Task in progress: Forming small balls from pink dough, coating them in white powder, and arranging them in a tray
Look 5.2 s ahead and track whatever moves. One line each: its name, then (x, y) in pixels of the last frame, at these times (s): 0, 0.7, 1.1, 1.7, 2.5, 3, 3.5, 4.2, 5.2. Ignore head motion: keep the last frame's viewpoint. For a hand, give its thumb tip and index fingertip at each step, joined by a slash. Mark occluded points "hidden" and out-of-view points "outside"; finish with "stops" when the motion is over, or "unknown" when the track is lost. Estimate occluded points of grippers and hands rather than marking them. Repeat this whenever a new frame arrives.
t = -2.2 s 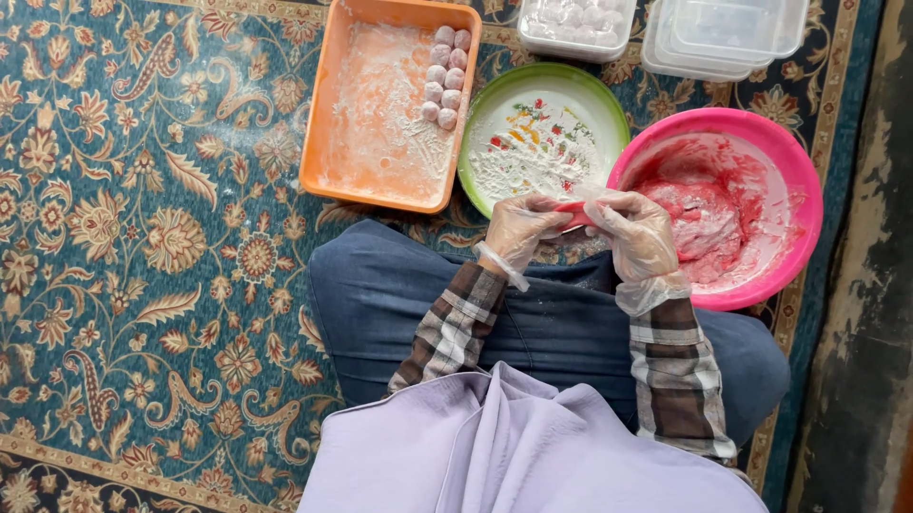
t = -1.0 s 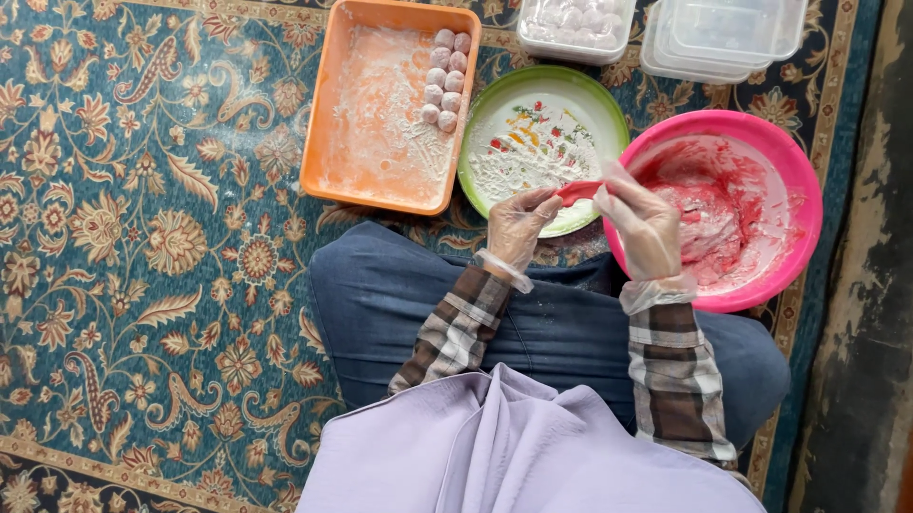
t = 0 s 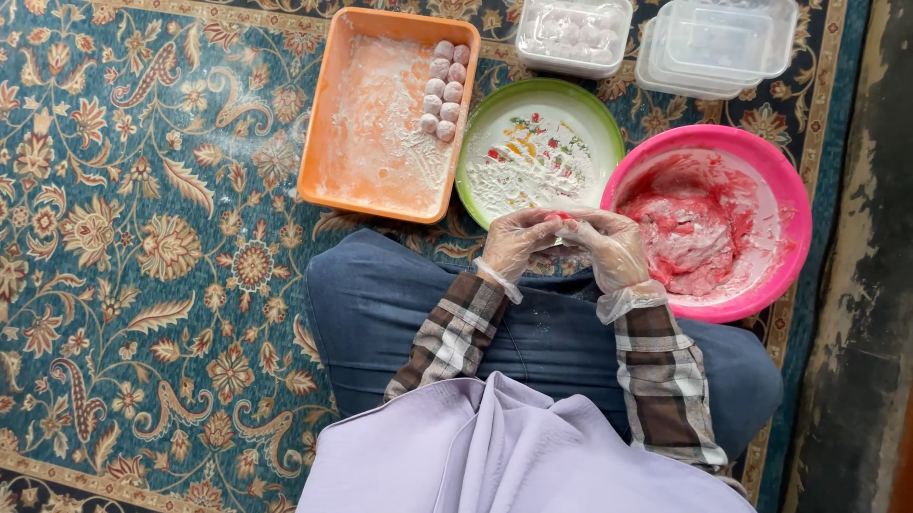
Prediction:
left hand: (573, 224)/(565, 211) (555, 216)/(547, 208) (544, 213)/(537, 206) (563, 221)/(547, 196) (567, 223)/(562, 207) (563, 222)/(552, 213) (548, 220)/(539, 214) (548, 210)/(537, 199) (562, 232)/(554, 226)
right hand: (557, 219)/(564, 204) (590, 211)/(596, 198) (606, 206)/(612, 197) (576, 202)/(561, 191) (555, 219)/(560, 204) (582, 213)/(586, 209) (598, 206)/(606, 199) (573, 213)/(566, 200) (557, 227)/(564, 219)

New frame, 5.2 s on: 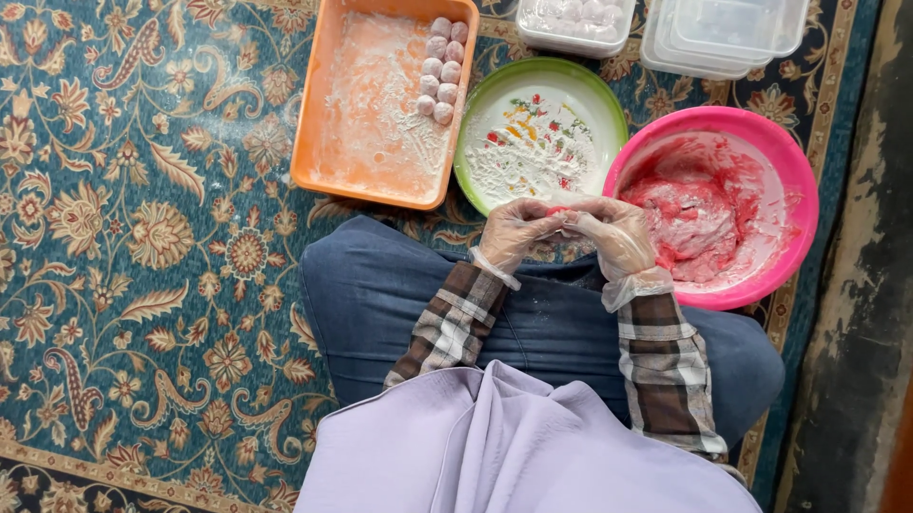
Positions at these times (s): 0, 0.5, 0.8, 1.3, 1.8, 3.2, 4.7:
small piece of pink dough: (558, 212) (563, 208) (568, 206) (569, 202) (536, 201) (566, 208) (552, 203)
left hand: (565, 219)/(556, 213) (558, 212)/(545, 205) (553, 210)/(541, 204) (553, 206)/(541, 197) (554, 201)/(537, 184) (550, 202)/(543, 195) (556, 208)/(550, 194)
right hand: (560, 214)/(567, 206) (585, 201)/(595, 195) (592, 198)/(604, 189) (594, 193)/(601, 185) (566, 209)/(555, 179) (590, 205)/(601, 198) (560, 202)/(562, 188)

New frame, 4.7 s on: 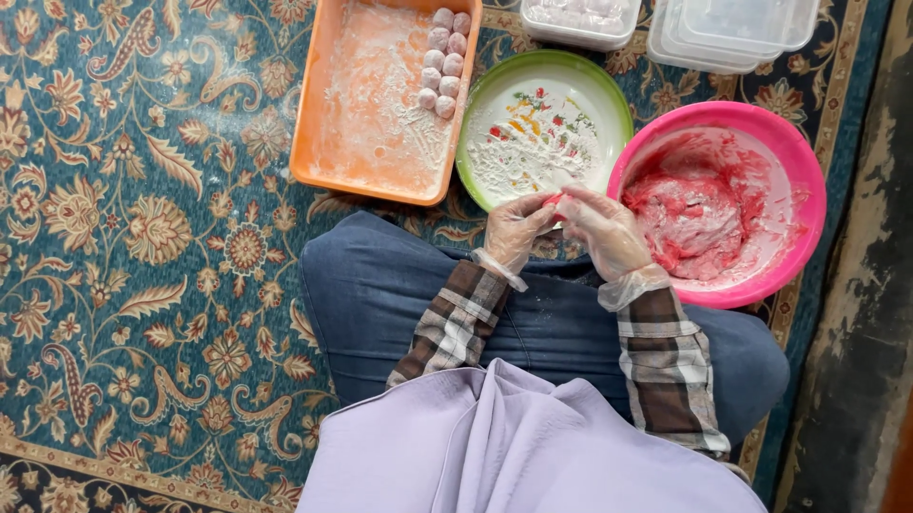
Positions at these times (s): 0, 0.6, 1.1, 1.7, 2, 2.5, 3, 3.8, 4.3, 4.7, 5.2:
small piece of pink dough: (555, 201) (531, 193) (503, 179) (510, 178) (515, 182) (537, 200) (539, 196) (541, 195) (548, 191) (547, 187) (520, 176)
left hand: (559, 206)/(553, 192) (528, 192)/(525, 183) (496, 177)/(495, 171) (504, 175)/(504, 170) (510, 180)/(509, 174) (539, 198)/(537, 190) (549, 201)/(541, 187) (539, 194)/(530, 187) (530, 193)/(521, 187) (523, 188)/(515, 182) (533, 196)/(519, 172)
right hand: (563, 200)/(565, 185) (571, 187)/(562, 182) (529, 204)/(539, 186) (538, 193)/(538, 177) (543, 188)/(546, 178) (536, 190)/(534, 187) (540, 191)/(540, 192) (558, 189)/(564, 188) (579, 181)/(588, 179) (587, 177)/(595, 178) (535, 186)/(526, 172)

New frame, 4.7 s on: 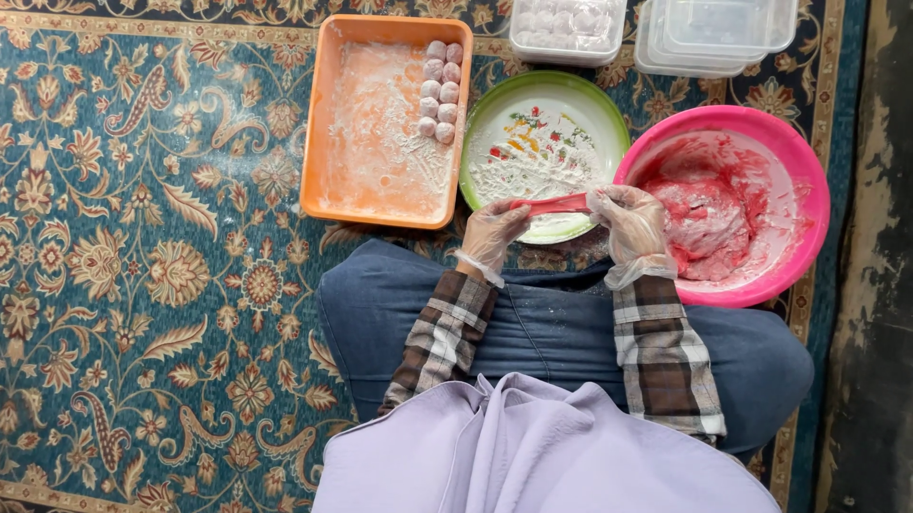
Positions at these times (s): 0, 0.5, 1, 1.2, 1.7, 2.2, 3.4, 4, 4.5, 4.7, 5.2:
small piece of pink dough: (553, 204) (527, 197) (544, 215) (544, 213) (550, 209) (552, 204) (543, 209) (558, 205) (552, 201) (535, 206) (557, 229)
left hand: (530, 207)/(521, 202) (541, 214)/(525, 192) (551, 221)/(544, 211) (549, 215)/(541, 208) (535, 211)/(528, 205) (528, 207)/(518, 201) (550, 209)/(544, 200) (538, 207)/(529, 201) (544, 206)/(537, 197) (551, 213)/(534, 202) (566, 235)/(555, 223)
right hand: (591, 191)/(599, 191) (543, 206)/(532, 193) (544, 216)/(544, 204) (551, 212)/(557, 203) (586, 203)/(591, 193) (593, 199)/(599, 188) (552, 212)/(554, 201) (589, 195)/(595, 185) (569, 217)/(553, 184) (557, 226)/(536, 197) (568, 232)/(569, 218)

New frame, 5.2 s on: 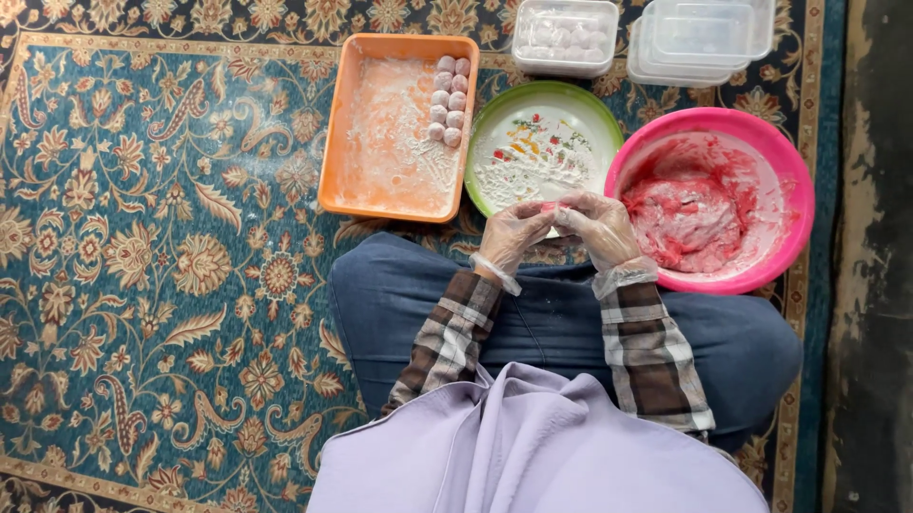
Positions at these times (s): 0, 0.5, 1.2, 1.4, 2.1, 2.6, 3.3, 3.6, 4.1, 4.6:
small piece of pink dough: (551, 209) (550, 244) (547, 232) (550, 209) (549, 189) (540, 192) (541, 221) (543, 215) (558, 202) (557, 211)
left hand: (558, 214)/(549, 206) (567, 251)/(557, 239) (549, 224)/(543, 214) (540, 205)/(533, 199) (543, 191)/(536, 187) (549, 201)/(534, 186) (562, 220)/(550, 210) (561, 222)/(548, 210) (538, 204)/(532, 196) (538, 209)/(532, 204)
right hand: (560, 211)/(561, 199) (554, 255)/(560, 233) (552, 233)/(563, 224) (568, 206)/(573, 198) (560, 181)/(568, 173) (554, 191)/(560, 175) (539, 245)/(549, 227) (557, 226)/(564, 209) (590, 206)/(597, 187) (588, 213)/(595, 196)

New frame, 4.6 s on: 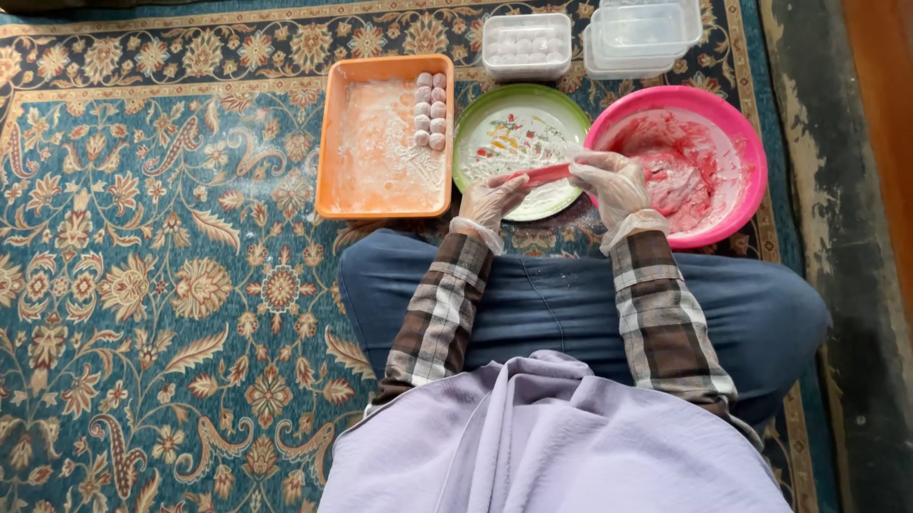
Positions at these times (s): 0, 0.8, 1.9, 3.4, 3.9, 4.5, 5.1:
small piece of pink dough: (545, 175) (555, 183) (530, 159) (524, 160) (525, 160) (521, 167) hidden
left hand: (527, 176)/(521, 176) (541, 173)/(540, 175) (540, 168)/(531, 156) (526, 162)/(522, 158) (533, 168)/(526, 160) (522, 158)/(523, 157) (498, 167)/(525, 159)
right hand: (573, 171)/(577, 157) (568, 188)/(569, 168) (537, 159)/(532, 144) (548, 144)/(546, 122) (529, 159)/(528, 149) (543, 158)/(536, 135) (478, 187)/(487, 146)

